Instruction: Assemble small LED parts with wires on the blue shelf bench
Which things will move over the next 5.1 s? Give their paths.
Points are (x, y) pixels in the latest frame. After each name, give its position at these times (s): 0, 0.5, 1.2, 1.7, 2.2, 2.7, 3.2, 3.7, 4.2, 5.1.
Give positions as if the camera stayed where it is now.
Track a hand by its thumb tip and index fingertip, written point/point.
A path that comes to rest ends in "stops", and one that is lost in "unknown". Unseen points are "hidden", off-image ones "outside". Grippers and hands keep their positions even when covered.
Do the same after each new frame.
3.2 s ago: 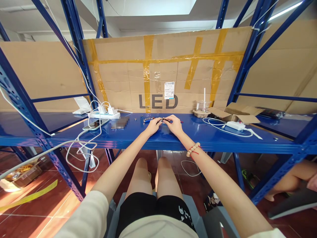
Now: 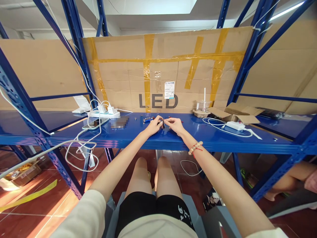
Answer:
right hand: (163, 120)/(163, 121) (163, 118)/(163, 122) (161, 122)/(162, 119) (167, 118)/(163, 117) (164, 117)/(164, 119) (163, 120)/(163, 121) (162, 121)/(161, 120) (164, 117)/(161, 116) (163, 118)/(159, 119) (160, 121)/(167, 127)

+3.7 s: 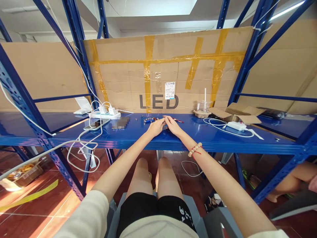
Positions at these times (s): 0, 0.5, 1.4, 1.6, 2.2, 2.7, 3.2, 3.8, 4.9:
left hand: (165, 122)/(168, 121) (165, 125)/(167, 120) (165, 127)/(167, 119) (160, 120)/(161, 115) (151, 115)/(155, 116) stops
right hand: (165, 118)/(162, 116) (163, 119)/(160, 120) (161, 122)/(167, 128) (161, 121)/(167, 127) (159, 123)/(165, 128) (159, 123)/(166, 128) unknown

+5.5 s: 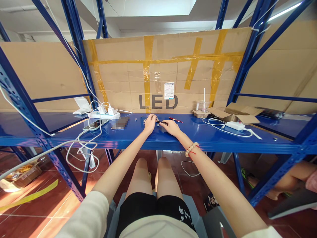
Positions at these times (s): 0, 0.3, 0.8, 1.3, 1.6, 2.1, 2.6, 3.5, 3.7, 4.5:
small black plastic part: (164, 123) (165, 122) (166, 122) (164, 124) (163, 124) (162, 125) (162, 125) (163, 123) (164, 123) (156, 119)
left hand: (155, 116)/(157, 118) (159, 117)/(160, 119) (161, 117)/(159, 122) (149, 112)/(154, 118) (149, 112)/(154, 118) (149, 113)/(154, 118) (149, 113)/(154, 118) (164, 121)/(164, 122) (165, 121)/(166, 121) (159, 119)/(160, 118)
right hand: (160, 123)/(159, 124) (161, 122)/(160, 124) (161, 121)/(160, 122) (158, 125)/(161, 125) (158, 126)/(161, 126) (157, 126)/(159, 127) (157, 127)/(159, 129) (160, 126)/(160, 125) (161, 126)/(162, 123) (167, 123)/(164, 120)

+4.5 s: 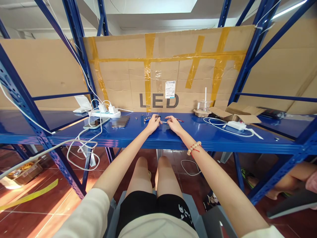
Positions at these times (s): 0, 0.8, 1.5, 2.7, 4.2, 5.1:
left hand: (160, 118)/(160, 117) (156, 119)/(155, 117) (157, 117)/(156, 117) (163, 122)/(166, 120) stops

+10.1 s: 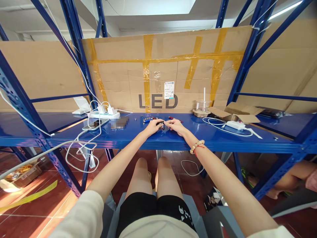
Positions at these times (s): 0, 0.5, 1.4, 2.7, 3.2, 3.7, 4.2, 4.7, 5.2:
left hand: (164, 124)/(166, 124) (164, 121)/(164, 125) (164, 121)/(163, 125) (164, 119)/(162, 126) (163, 120)/(164, 124) (163, 122)/(163, 126) (162, 122)/(160, 118) stops
right hand: (162, 123)/(164, 125) (162, 120)/(164, 122) (164, 119)/(164, 120) (162, 121)/(165, 122) (160, 122)/(160, 119) (160, 121)/(158, 118) (162, 120)/(160, 117) (163, 120)/(160, 117) (159, 123)/(157, 122)

